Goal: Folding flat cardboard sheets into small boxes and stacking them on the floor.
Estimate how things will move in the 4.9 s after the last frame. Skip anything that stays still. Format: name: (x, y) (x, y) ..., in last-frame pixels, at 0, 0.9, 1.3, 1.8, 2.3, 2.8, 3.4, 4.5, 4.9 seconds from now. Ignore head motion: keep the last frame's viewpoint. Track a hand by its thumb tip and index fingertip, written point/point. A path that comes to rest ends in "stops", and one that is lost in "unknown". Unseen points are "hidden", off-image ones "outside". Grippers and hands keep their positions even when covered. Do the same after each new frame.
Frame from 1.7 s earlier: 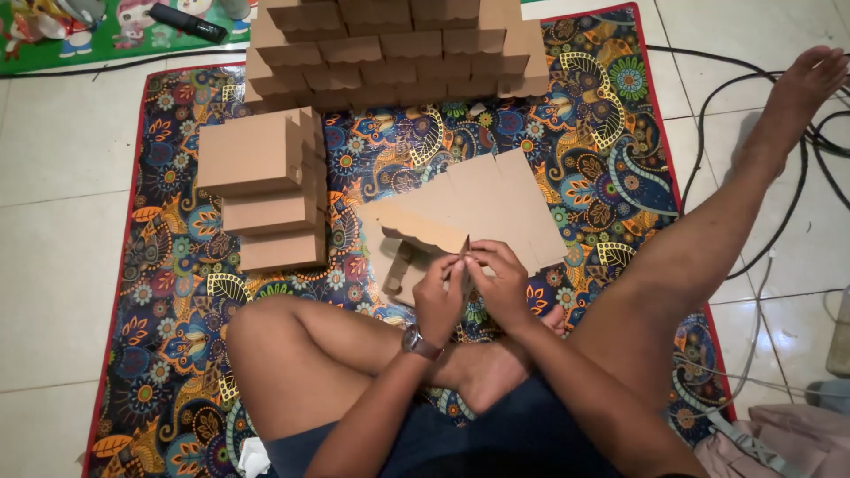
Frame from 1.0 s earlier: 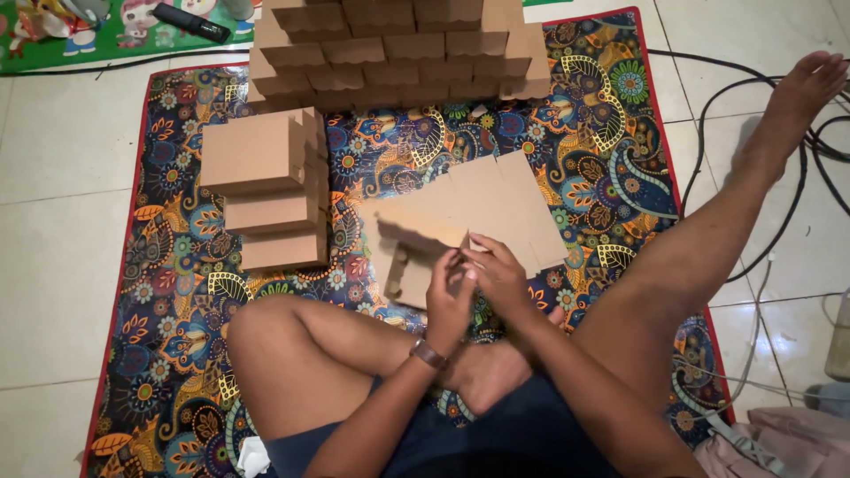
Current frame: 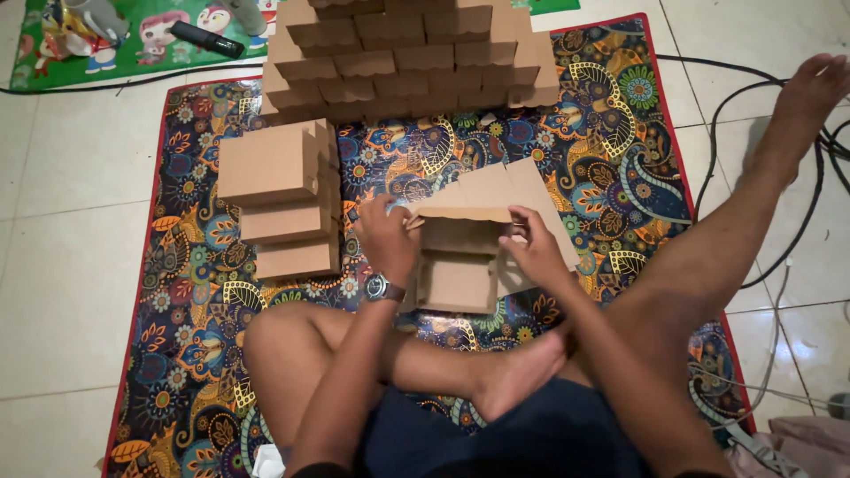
folded cardboard box: (458, 259) (454, 263) (455, 266) (467, 260) (464, 257) (455, 249) (466, 258) (451, 271) (446, 290)
left hand: (416, 221)/(408, 219) (414, 232)/(410, 212) (413, 239)/(413, 219) (415, 250)/(423, 226) (414, 266)/(429, 254) (415, 261)/(407, 231) (426, 249)/(431, 249) (431, 245)/(423, 239) (425, 247)/(435, 255)
right hand: (504, 239)/(514, 204) (495, 249)/(505, 220) (492, 259)/(500, 227) (517, 253)/(506, 226) (491, 288)/(490, 272) (473, 287)/(475, 260) (491, 278)/(492, 257) (471, 321)/(462, 292) (468, 321)/(453, 318)

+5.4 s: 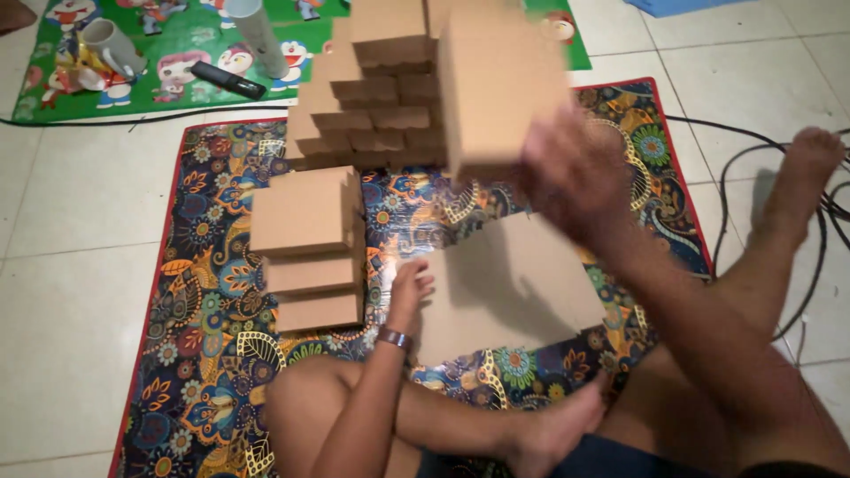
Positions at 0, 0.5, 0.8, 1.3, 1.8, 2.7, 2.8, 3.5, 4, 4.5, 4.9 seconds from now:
folded cardboard box: (505, 90) outside outside (436, 15) stops
die-cut cardboard sheet: (502, 288) (502, 288) (502, 288) (493, 282) (504, 276) (501, 226) (514, 189) (486, 269) stops
pile of flat cardboard sheets: (511, 292) (511, 292) (511, 292) (500, 300) (513, 283) (607, 301) stops
left hand: (417, 263)/(426, 264) (456, 267)/(458, 266) (458, 269)/(456, 265) (468, 353)/(458, 284) (456, 338)/(462, 323) (456, 294)/(440, 272) (461, 298)/(441, 274) (440, 311)/(424, 289) (449, 305)/(432, 279) (485, 306)/(468, 289) (492, 324)/(485, 301)
right hand: (525, 169)/(522, 143) (462, 22)/outside (449, 37)/outside (484, 279)/(472, 255) (515, 357)/(503, 323) (594, 282)/(588, 263) (585, 282)/(583, 257) (547, 307)/(564, 289) (539, 303)/(546, 289) (501, 313)/(507, 296) (494, 330)/(496, 303)

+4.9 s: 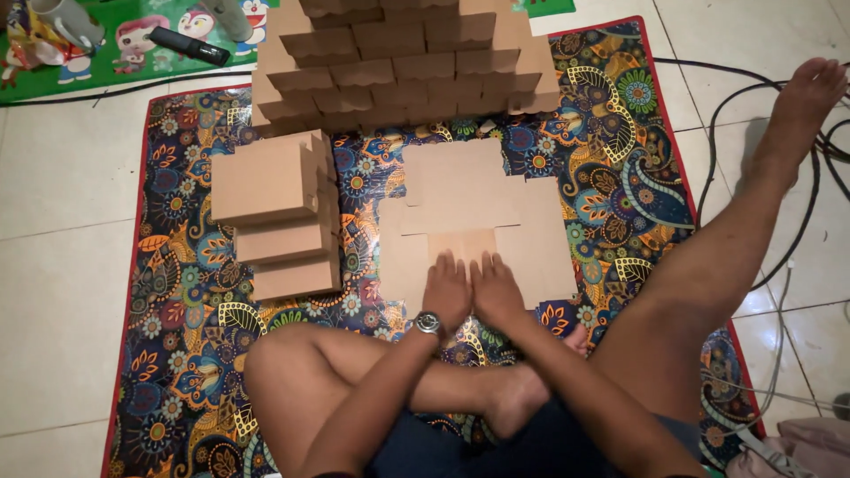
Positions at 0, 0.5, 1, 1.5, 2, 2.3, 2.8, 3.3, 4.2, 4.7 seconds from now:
left hand: (469, 282)/(462, 260) (484, 287)/(476, 263) (486, 291)/(475, 261) (485, 287)/(474, 259) (476, 277)/(475, 262) (480, 289)/(474, 261) (480, 289)/(473, 261) (478, 288)/(473, 262) (449, 278)/(452, 272) (426, 254)/(429, 233)
right hand: (472, 288)/(473, 261) (498, 245)/(490, 233) (506, 299)/(501, 294) (520, 289)/(529, 272) (492, 321)/(490, 300) (497, 315)/(491, 291) (505, 303)/(501, 279) (510, 328)/(505, 317) (480, 294)/(457, 262) (487, 303)/(459, 264)

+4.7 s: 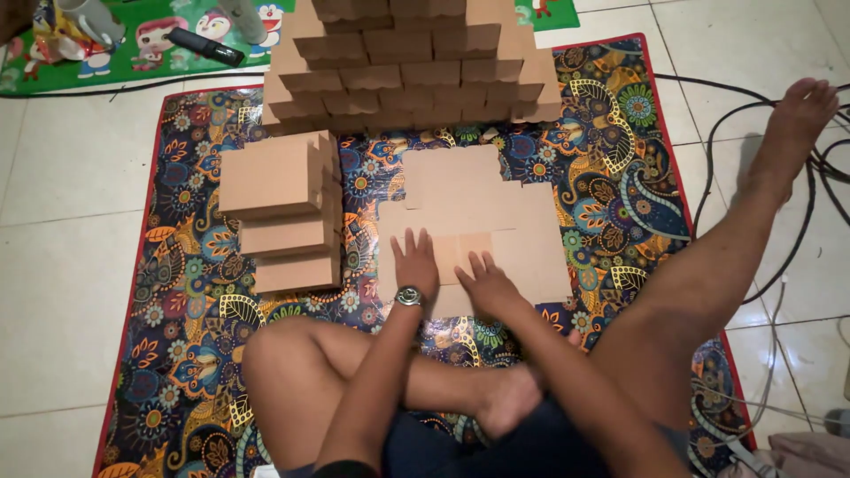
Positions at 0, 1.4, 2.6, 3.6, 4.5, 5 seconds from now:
die-cut cardboard sheet: (456, 230) (455, 233) (454, 234) (458, 221) (456, 217) (465, 248)
left hand: (425, 257)/(429, 237) (433, 301)/(440, 297) (435, 327)/(432, 277) (420, 225)/(416, 218) (454, 228)/(440, 214) (436, 231)/(426, 224)
right hand: (483, 308)/(457, 269) (465, 316)/(458, 273) (453, 304)/(458, 273) (491, 221)/(500, 206) (480, 234)/(477, 211) (498, 236)/(500, 229)

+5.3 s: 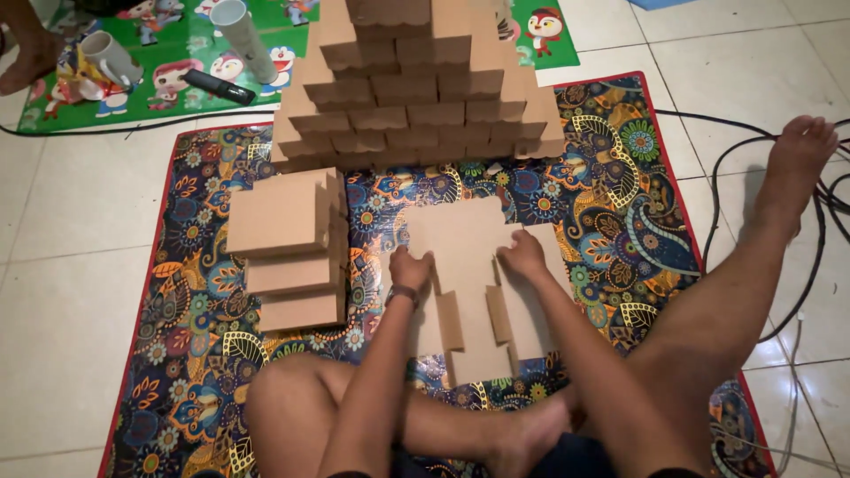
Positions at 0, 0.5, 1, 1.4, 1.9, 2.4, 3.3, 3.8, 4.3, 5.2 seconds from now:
die-cut cardboard sheet: (465, 281) (464, 283) (465, 278) (466, 277) (466, 286) (463, 280) (471, 266) (465, 280) (466, 280) (464, 263)
left hand: (434, 257)/(413, 251) (442, 255)/(440, 245) (434, 241)/(436, 240) (435, 248)/(439, 232) (435, 243)/(406, 221) (430, 240)/(435, 216) (465, 331)/(465, 323) (437, 370)/(428, 324) (431, 365)/(421, 315) (438, 320)/(430, 301)
right hand: (500, 252)/(511, 238) (477, 252)/(481, 248) (477, 214)/(482, 221) (495, 241)/(484, 226) (484, 237)/(502, 209) (482, 230)/(471, 209) (473, 311)/(467, 302) (497, 346)/(497, 330) (484, 361)/(475, 334) (477, 321)/(481, 298)

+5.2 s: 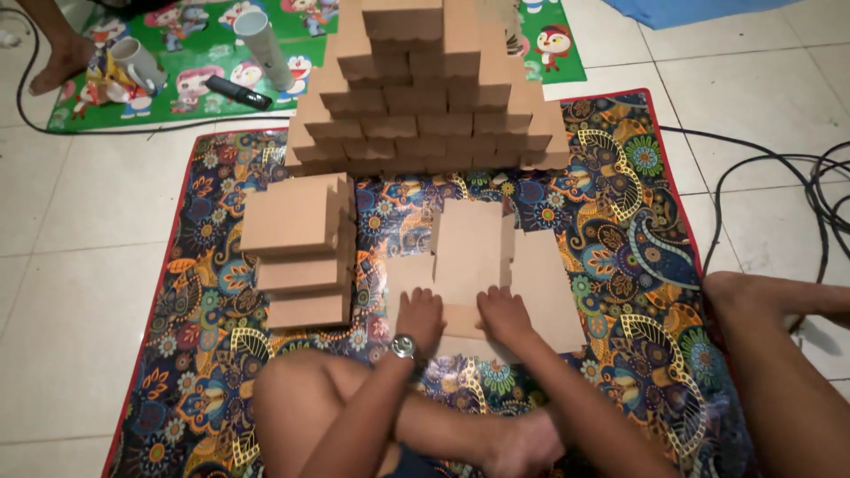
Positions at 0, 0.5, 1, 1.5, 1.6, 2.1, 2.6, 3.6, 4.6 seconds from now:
die-cut cardboard sheet: (469, 270) (466, 265) (465, 266) (473, 263) (472, 265) (469, 268) (464, 270) (463, 273) (468, 299)
left hand: (442, 324)/(435, 305) (449, 327)/(443, 296) (451, 327)/(441, 273) (456, 340)/(460, 291) (454, 333)/(459, 292) (449, 320)/(455, 313) (446, 289)/(449, 259) (454, 314)/(452, 263) (446, 292)/(419, 267)
right hand: (480, 327)/(485, 304) (464, 331)/(478, 303) (458, 332)/(473, 269) (468, 345)/(469, 290) (473, 343)/(471, 294) (492, 321)/(487, 311) (479, 274)/(482, 268) (477, 311)/(469, 268) (506, 291)/(511, 278)

